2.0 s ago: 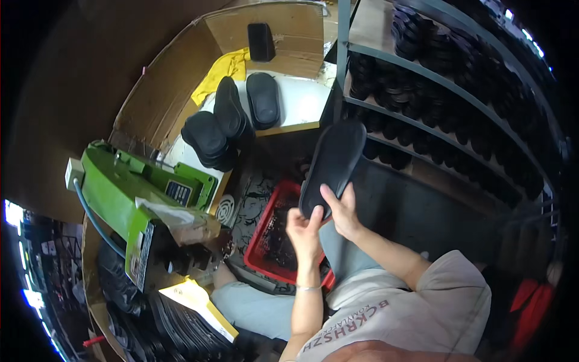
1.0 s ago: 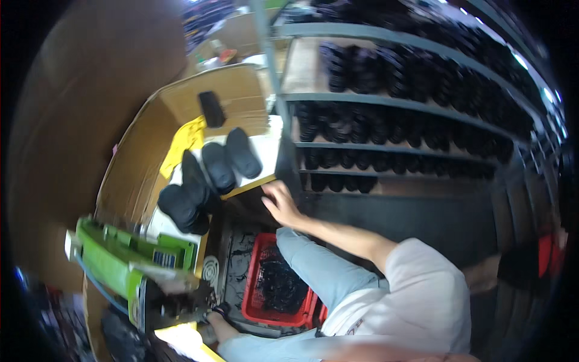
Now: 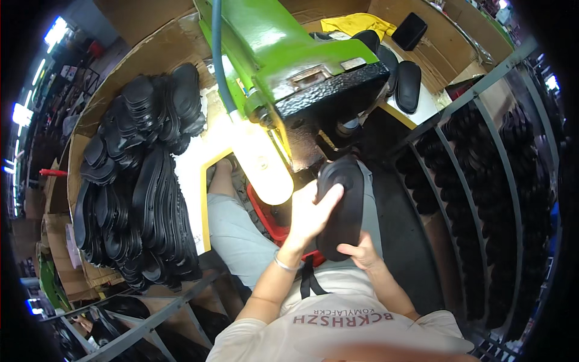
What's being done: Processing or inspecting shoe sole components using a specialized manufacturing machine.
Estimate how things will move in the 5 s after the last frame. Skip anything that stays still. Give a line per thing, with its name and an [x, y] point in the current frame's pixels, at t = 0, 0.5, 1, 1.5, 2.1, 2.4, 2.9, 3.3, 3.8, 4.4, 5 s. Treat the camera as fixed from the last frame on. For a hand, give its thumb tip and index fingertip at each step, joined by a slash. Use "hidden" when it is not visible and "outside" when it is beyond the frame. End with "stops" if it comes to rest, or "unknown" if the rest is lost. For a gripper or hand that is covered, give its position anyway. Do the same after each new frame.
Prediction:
black shoe sole: [341, 208] [358, 192] [318, 193] [340, 176] [283, 193] [301, 205] [331, 209] [347, 197] [344, 206] [354, 196] [350, 200]
left hand: [337, 189]/[335, 188] [326, 190]/[318, 180] [264, 206]/[254, 193] [304, 200]/[293, 186] [242, 187]/[240, 177] [294, 203]/[289, 188] [320, 187]/[312, 179] [328, 185]/[321, 173] [314, 181]/[312, 191] [307, 188]/[302, 181] [333, 172]/[329, 172]
right hand: [341, 248]/[337, 231] [403, 185]/[406, 172] [354, 158]/[361, 143] [377, 134]/[389, 121] [307, 173]/[317, 159] [296, 179]/[313, 159] [328, 250]/[324, 232] [375, 222]/[376, 211] [363, 241]/[358, 230] [395, 214]/[393, 204] [356, 228]/[350, 219]

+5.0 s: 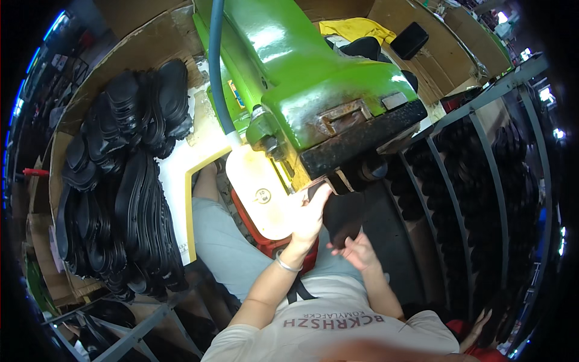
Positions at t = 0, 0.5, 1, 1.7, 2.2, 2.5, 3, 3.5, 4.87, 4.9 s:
black shoe sole: [341, 214] [336, 226] [330, 228] [350, 207] [333, 217] [332, 222] [343, 216] [321, 210] [307, 212] [310, 212]
left hand: [327, 187]/[323, 186] [298, 202]/[293, 197] [310, 193]/[303, 205] [297, 202]/[289, 199] [320, 188]/[310, 183] [299, 198]/[293, 194] [312, 197]/[305, 193] [275, 209]/[272, 202] [278, 220]/[264, 219] [289, 216]/[274, 217]
right hand: [346, 239]/[339, 230] [357, 249]/[351, 238] [337, 261]/[328, 254] [394, 215]/[392, 197] [341, 244]/[330, 240] [357, 250]/[347, 243] [375, 243]/[368, 229] [374, 179]/[374, 168] [362, 171]/[360, 160] [370, 165]/[367, 156]

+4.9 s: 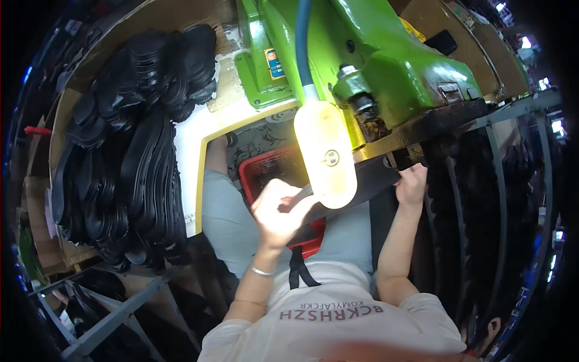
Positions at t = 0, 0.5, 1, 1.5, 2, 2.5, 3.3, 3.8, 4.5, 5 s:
black shoe sole: [353, 188] [347, 195] [324, 216] [363, 210] [436, 82] [421, 64] [421, 64] [421, 64] hidden hidden
black shoe sole: hidden hidden hidden hidden hidden [90, 186] [346, 239] [362, 210] [355, 177] [336, 215]
left hand: [313, 194]/[298, 193] [296, 190]/[293, 185] [298, 239]/[290, 237] [324, 198]/[312, 182] [112, 180]/[101, 191] [101, 176]/[90, 182] [315, 234]/[295, 189] [341, 181]/[337, 174] [288, 192]/[281, 180] [314, 232]/[310, 207]
right hand: [397, 155]/[394, 146] [391, 152]/[389, 149] [334, 176]/[338, 156] [351, 183]/[353, 169] [423, 88]/[433, 93] [377, 129]/[385, 119] [367, 227]/[362, 211] [348, 243]/[345, 226] [384, 153]/[387, 132] [331, 178]/[337, 159]

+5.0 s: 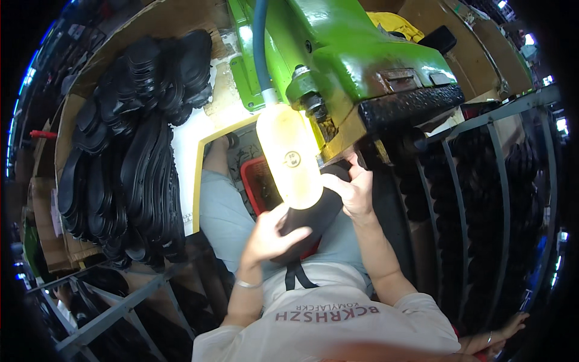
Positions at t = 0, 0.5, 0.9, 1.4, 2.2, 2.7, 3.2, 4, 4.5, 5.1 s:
black shoe sole: [312, 215] [361, 197] [332, 181] [332, 207] [445, 79] [424, 67] [424, 67] hidden hidden hidden
black shoe sole: hidden hidden hidden hidden [88, 183] [194, 201] [341, 208] [355, 211] [327, 196] [347, 180]
left hand: [305, 232]/[302, 208] [318, 188]/[314, 180] [271, 197]/[264, 183] [323, 239]/[318, 234] [99, 183]/[80, 194] [186, 253]/[165, 253] [341, 191]/[339, 184] [320, 191]/[314, 179] [266, 206]/[262, 195] [305, 190]/[301, 181]
right hand: [320, 178]/[326, 159] [391, 229]/[390, 215] [377, 162]/[377, 147] [317, 185]/[327, 153] [414, 82]/[423, 88] [330, 181]/[310, 187] [345, 234]/[345, 210] [384, 231]/[389, 203] [368, 177]/[376, 153] [396, 159]/[400, 150]

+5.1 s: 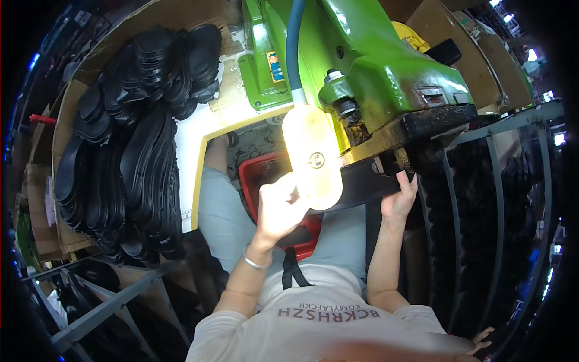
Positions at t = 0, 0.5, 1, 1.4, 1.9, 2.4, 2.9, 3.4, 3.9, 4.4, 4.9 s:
black shoe sole: [351, 185] [315, 208] [354, 189] [314, 212] [340, 208] [369, 190] [284, 203] [335, 206] [353, 183] [310, 208] [478, 119]
left hand: [310, 192]/[306, 183] [266, 215]/[264, 207] [305, 182]/[304, 175] [267, 228]/[266, 221] [329, 185]/[327, 178] [333, 188]/[326, 176] [242, 201]/[237, 191] [323, 237]/[309, 231] [316, 177]/[314, 168] [290, 234]/[283, 231] [140, 172]/[124, 175]
right hand: [399, 167]/[402, 158] [361, 177]/[367, 162] [404, 164]/[409, 155] [350, 176]/[355, 164] [324, 242]/[327, 223] [416, 170]/[418, 160] [338, 177]/[342, 158] [331, 179]/[340, 164] [410, 146]/[408, 146] [314, 176]/[337, 164] [480, 158]/[491, 165]

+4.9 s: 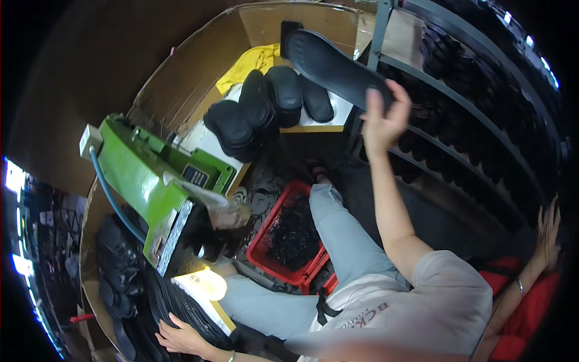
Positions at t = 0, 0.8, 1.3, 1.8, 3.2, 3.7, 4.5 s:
black shoe sole: [337, 71] [316, 92] stops
black shoe sole: hidden hidden hidden hidden [308, 264] [336, 237] [312, 241]
black shoe sole: hidden hidden hidden hidden [248, 328] [271, 298] [121, 225]
left hand: [169, 316]/[162, 324] outside unknown

